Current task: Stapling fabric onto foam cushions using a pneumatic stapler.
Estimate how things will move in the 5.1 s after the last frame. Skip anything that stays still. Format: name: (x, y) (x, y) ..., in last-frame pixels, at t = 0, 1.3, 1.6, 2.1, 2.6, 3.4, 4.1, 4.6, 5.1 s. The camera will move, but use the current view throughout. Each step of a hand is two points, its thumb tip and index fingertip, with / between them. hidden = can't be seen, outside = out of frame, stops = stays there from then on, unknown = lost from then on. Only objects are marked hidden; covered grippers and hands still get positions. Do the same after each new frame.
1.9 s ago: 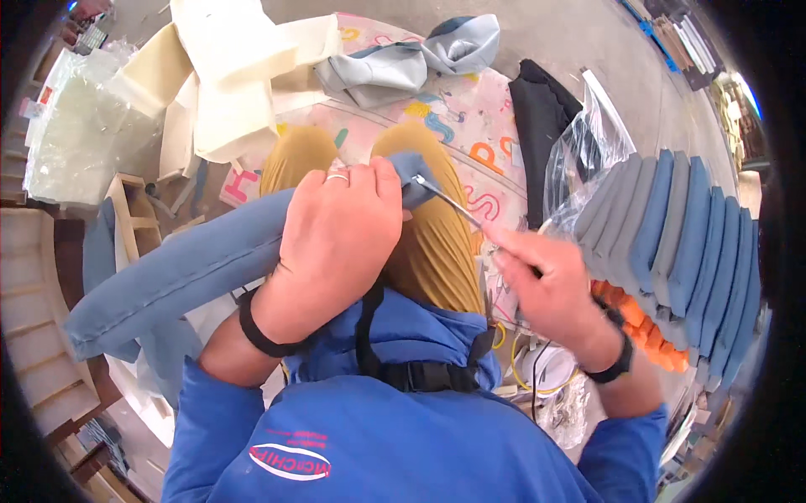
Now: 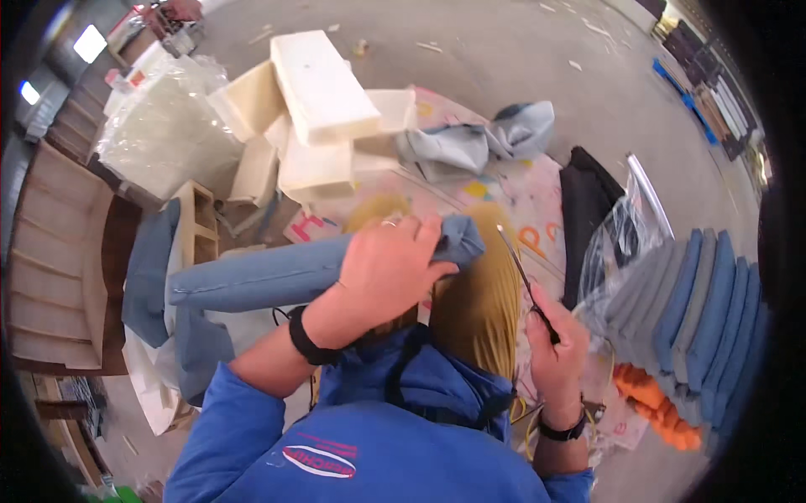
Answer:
blue fabric-covered cushion: (321, 269) (338, 268) (339, 269) (321, 267) (330, 255) (346, 255) (350, 251) (356, 243) (365, 234)
left hand: (449, 269)/(435, 217) (447, 273)/(432, 220) (457, 280)/(444, 227) (473, 280)/(456, 236) (455, 239)/(446, 217) (455, 236)/(454, 228) (457, 238)/(455, 230) (461, 247)/(463, 239) (453, 257)/(461, 245)
right hand: (536, 312)/(534, 289) (559, 340)/(560, 330) (529, 279)/(535, 255) (484, 248)/(486, 242) (502, 227)/(491, 201) (476, 228)/(469, 216) (474, 245)/(471, 233) (481, 247)/(479, 235) (470, 268)/(472, 255)

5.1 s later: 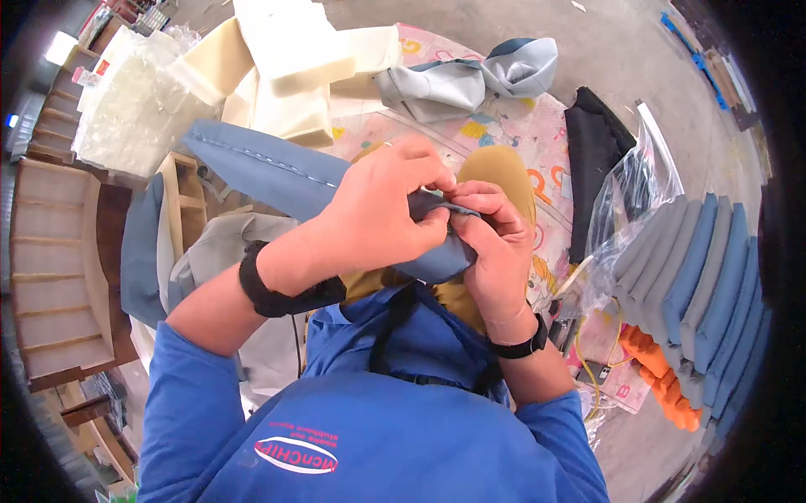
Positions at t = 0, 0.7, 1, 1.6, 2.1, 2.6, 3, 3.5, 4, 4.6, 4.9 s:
blue fabric-covered cushion: (325, 191) (288, 199) (300, 209) (330, 203) (328, 192) (322, 197) (318, 200) (309, 205) (310, 200) (362, 306) (368, 296)
left hand: (435, 210)/(444, 194) (386, 275)/(407, 194) (406, 222)/(406, 162) (453, 214)/(451, 177) (456, 214)/(464, 185) (436, 227)/(452, 193) (425, 233)/(439, 196) (422, 229)/(436, 191) (407, 244)/(440, 162) (401, 310)/(419, 219) (457, 225)/(482, 181)
right hand: (457, 221)/(458, 206) (436, 234)/(437, 227) (448, 169)/(436, 159) (484, 180)/(472, 168) (500, 199)/(487, 182) (459, 229)/(469, 189) (443, 241)/(450, 180) (441, 239)/(448, 192) (456, 240)/(461, 209) (494, 238)/(480, 223) (484, 239)/(477, 224)

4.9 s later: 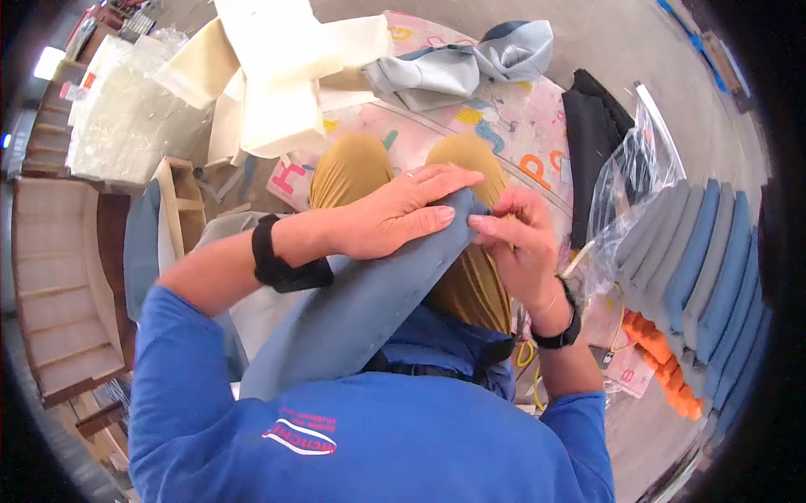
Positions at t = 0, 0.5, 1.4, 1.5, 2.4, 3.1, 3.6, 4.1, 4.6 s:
blue fabric-covered cushion: (365, 299) (384, 285) (391, 288) (392, 288) (382, 302) (387, 299) (396, 282) (390, 297) (382, 303)
left hand: (451, 226)/(476, 178) (468, 241)/(481, 235) (483, 255)/(485, 245) (486, 255)/(487, 247) (485, 246)/(490, 240) (486, 244)/(488, 239) (475, 226)/(498, 216) (450, 236)/(488, 180) (463, 244)/(503, 181)
right hand: (480, 236)/(472, 223) (485, 279)/(493, 249) (461, 275)/(483, 264) (461, 274)/(482, 264) (460, 285)/(472, 280) (474, 258)/(484, 262) (477, 249)/(480, 258) (474, 237)/(475, 246) (502, 239)/(501, 245)

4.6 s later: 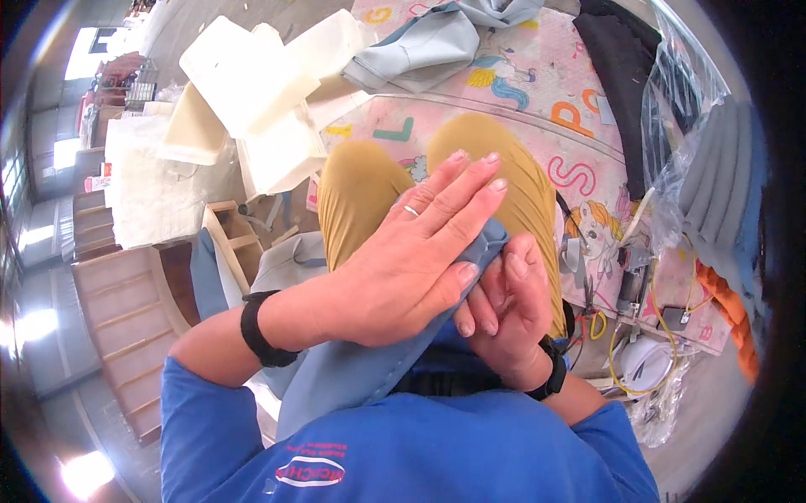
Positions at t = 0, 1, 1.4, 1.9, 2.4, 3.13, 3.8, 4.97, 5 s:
blue fabric-covered cushion: (371, 352) (369, 349) (377, 327) (381, 312) (357, 344) (364, 351) (367, 352) (362, 362) (362, 363)
gray and red pneumatic stapler: (633, 279) (633, 279) (633, 279) (633, 279) (636, 255) (546, 254) (546, 251) (528, 248) (526, 248)
left hand: (459, 269)/(495, 180) (456, 266)/(482, 163) (420, 233)/(433, 134) (387, 231)/(405, 131) (414, 244)/(408, 147) (440, 237)/(426, 145) (449, 239)/(434, 143) (439, 283)/(397, 171) (438, 286)/(393, 174)
right hand: (511, 251)/(514, 255) (509, 241)/(504, 232) (616, 280)/(613, 275) (560, 312)/(573, 303) (630, 269)/(644, 259) (580, 279)/(579, 219) (578, 280)/(577, 231) (580, 265)/(570, 215) (580, 264)/(570, 214)

